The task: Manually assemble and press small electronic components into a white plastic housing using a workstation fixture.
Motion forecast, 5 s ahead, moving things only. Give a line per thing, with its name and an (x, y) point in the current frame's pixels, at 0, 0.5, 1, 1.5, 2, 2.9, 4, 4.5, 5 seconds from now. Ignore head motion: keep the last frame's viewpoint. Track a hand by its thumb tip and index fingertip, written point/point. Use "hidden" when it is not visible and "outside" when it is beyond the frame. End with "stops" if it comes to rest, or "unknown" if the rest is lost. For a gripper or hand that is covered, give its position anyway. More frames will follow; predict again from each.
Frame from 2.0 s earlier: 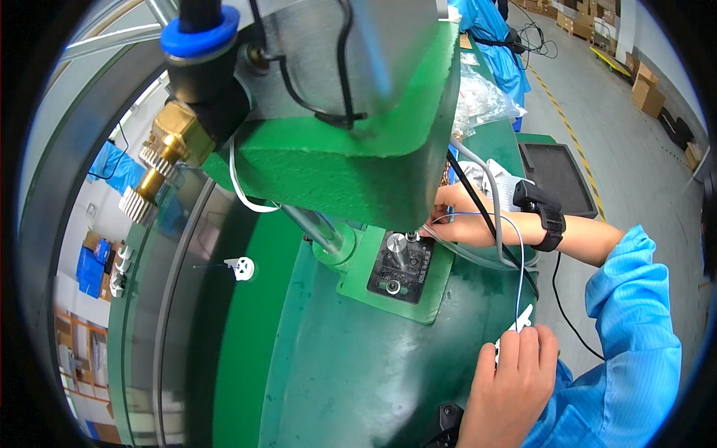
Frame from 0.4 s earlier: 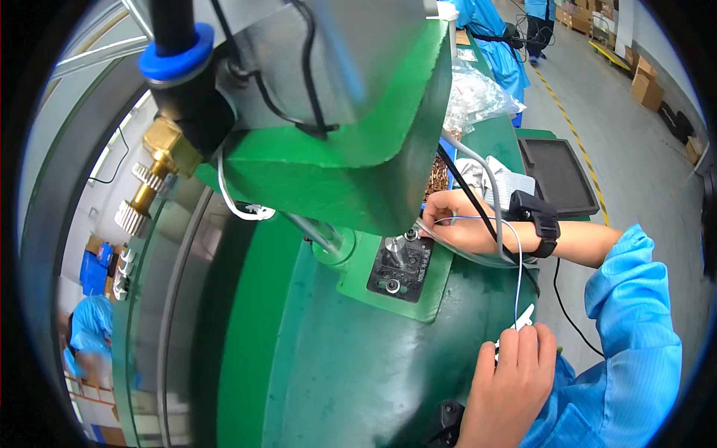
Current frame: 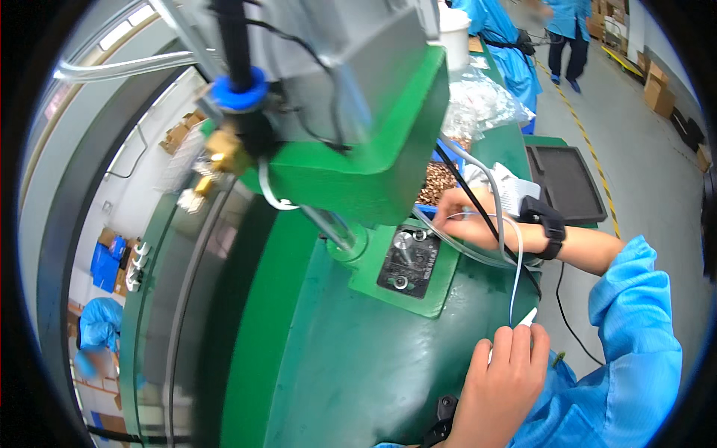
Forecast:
white plastic housing with long blue wire: (515, 334) (359, 409) (359, 409) (273, 419) (241, 435) hidden hidden hidden hidden
white plastic housing with short wire: (271, 198) (271, 198) (271, 198) (282, 175) (255, 208) (650, 229) (494, 371) (378, 285) (400, 248)
left hand: (530, 358)/(532, 343) (313, 415)/(317, 402) (337, 418)/(293, 411) (332, 400)/(279, 394) (262, 420)/(259, 412) unknown
right hand: (441, 226)/(443, 222) (535, 173)/(513, 151) (342, 148)/(323, 130) (317, 156)/(305, 145) (309, 164)/(305, 153) (601, 198)/(590, 186) (492, 359)/(470, 368) (434, 197)/(433, 187) (421, 197)/(421, 188)

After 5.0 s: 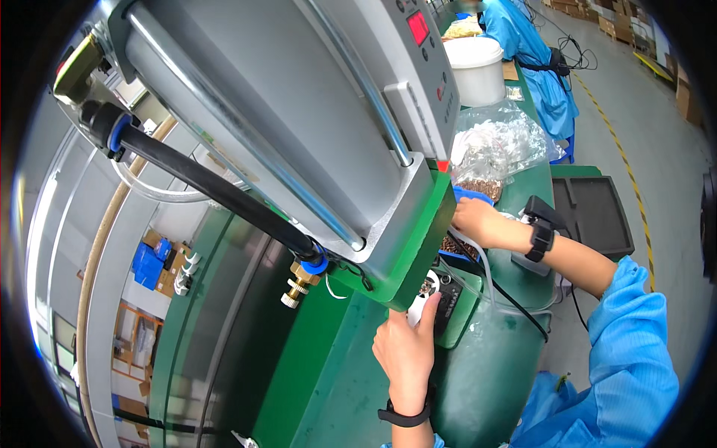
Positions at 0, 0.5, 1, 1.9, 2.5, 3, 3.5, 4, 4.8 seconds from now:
white plastic housing with short wire: (423, 296) (423, 307) (417, 311) (420, 289) stops
left hand: (434, 299)/(402, 286) (437, 298)/(407, 289) (435, 308)/(400, 288) (423, 303)/(403, 294) (428, 303)/(406, 293) (427, 301)/(408, 291) (429, 303)/(407, 294) (429, 305)/(405, 298) (407, 302)/(405, 294)
right hand: (457, 236)/(457, 227) (517, 225)/(519, 225) (518, 231)/(520, 230) (512, 242)/(507, 235) (431, 285)/(428, 279) (429, 288)/(427, 282) (431, 285)/(426, 282) (503, 225)/(498, 205) (454, 221)/(450, 219)

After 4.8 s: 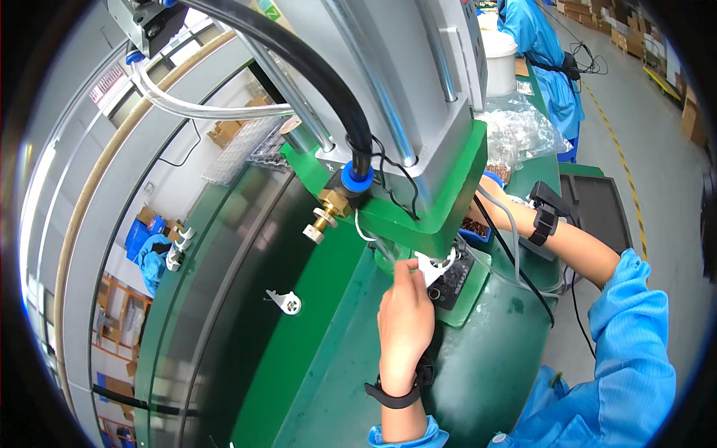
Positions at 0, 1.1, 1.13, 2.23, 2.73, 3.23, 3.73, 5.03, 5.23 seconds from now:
white plastic housing with short wire: (287, 301) (308, 280) (311, 282) (439, 263) (437, 270) stops
left hand: (419, 275)/(416, 268) (309, 282)/(296, 280) (312, 283)/(298, 281) (419, 278)/(406, 258) (417, 279)/(414, 278) stops
right hand: (464, 203)/(459, 200) (531, 212)/(530, 208) (532, 212)/(531, 207) (522, 223)/(521, 219) (506, 217)/(502, 211) (446, 260)/(439, 255) (444, 261)/(439, 256) (513, 215)/(510, 203) (495, 206)/(493, 195)

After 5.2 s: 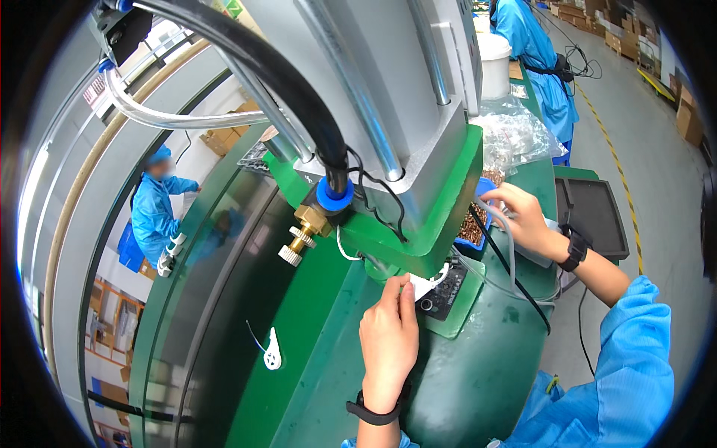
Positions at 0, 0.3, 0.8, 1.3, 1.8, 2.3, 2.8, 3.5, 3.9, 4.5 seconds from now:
white plastic housing with short wire: (427, 281) (434, 281) (350, 264) (316, 251) (316, 251) hidden hidden hidden hidden hidden
white plastic housing with short wire: (272, 353) (272, 353) (272, 353) (292, 306) (390, 271) (427, 273) (427, 275) (423, 278) (427, 274) (426, 272)
left hand: (407, 288)/(407, 282) (412, 287)/(411, 284) (335, 275)/(347, 271) (305, 303)/(285, 305) (354, 261)/(374, 260) (390, 268)/(406, 267) (394, 269)/(408, 271) (393, 271)/(409, 272) (393, 270)/(409, 272) (395, 267)/(411, 277)
right hand: (490, 212)/(488, 201) (462, 222)/(460, 215) (460, 226)/(460, 216) (452, 220)/(455, 212) (491, 205)/(493, 201) (521, 210)/(522, 209) (520, 214)/(521, 215) (517, 214)/(513, 209) (465, 251)/(459, 242) (450, 269)/(433, 258)

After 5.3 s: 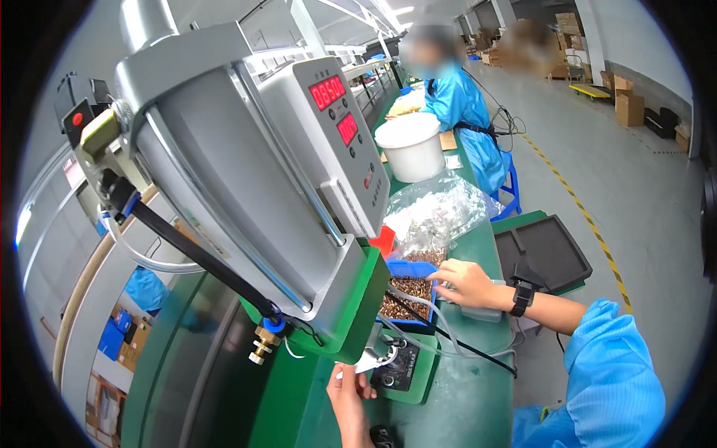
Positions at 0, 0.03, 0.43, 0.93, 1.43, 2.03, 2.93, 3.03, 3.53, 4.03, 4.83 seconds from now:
white plastic housing with short wire: (376, 356) (375, 357) (375, 354) (369, 357) (368, 358) (262, 424) (249, 410) stops
white plastic housing with short wire: hidden hidden hidden outside outside outside (318, 379) (335, 373) (359, 365) (366, 360) (373, 358)
left hand: (347, 360)/(360, 363) (348, 360)/(359, 362) (344, 358)/(362, 351) (343, 357)/(360, 354) (336, 343)/(357, 343) (239, 425)/(243, 426) (323, 363)/(320, 364) (346, 355)/(343, 357) (364, 353)/(361, 357) (363, 357)/(362, 350) (364, 356)/(367, 374)
right hand: (437, 288)/(434, 276) (431, 289)/(430, 277) (412, 307)/(413, 294) (415, 299)/(418, 294) (419, 296)/(418, 286) (440, 300)/(438, 290) (437, 311)/(436, 305) (442, 309)/(441, 303) (456, 302)/(455, 296) (454, 295)/(451, 289) (451, 292)/(449, 289)

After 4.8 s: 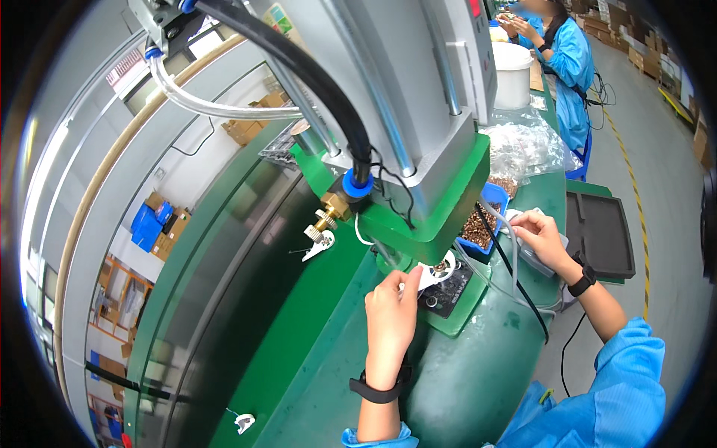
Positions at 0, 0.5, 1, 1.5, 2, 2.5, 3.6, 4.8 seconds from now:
white plastic housing with short wire: (436, 270) (434, 275) (434, 274) (433, 271) (435, 274) (419, 264) (332, 221) hidden
white plastic housing with short wire: (244, 422) (244, 422) (244, 422) (244, 422) (244, 422) (244, 422) (417, 274) (440, 266)
left hand: (416, 269)/(411, 289) (411, 276)/(415, 277) (411, 276)/(417, 275) (413, 276)/(417, 276) (414, 278)/(420, 279) (398, 270)/(405, 257) (417, 275)/(412, 251) (421, 274)/(418, 255)
right hand: (514, 229)/(512, 225) (495, 222)/(488, 214) (445, 268)/(438, 260) (500, 224)/(492, 206) (488, 224)/(487, 213) (469, 221)/(468, 209) (523, 224)/(523, 220) (529, 223)/(530, 218)

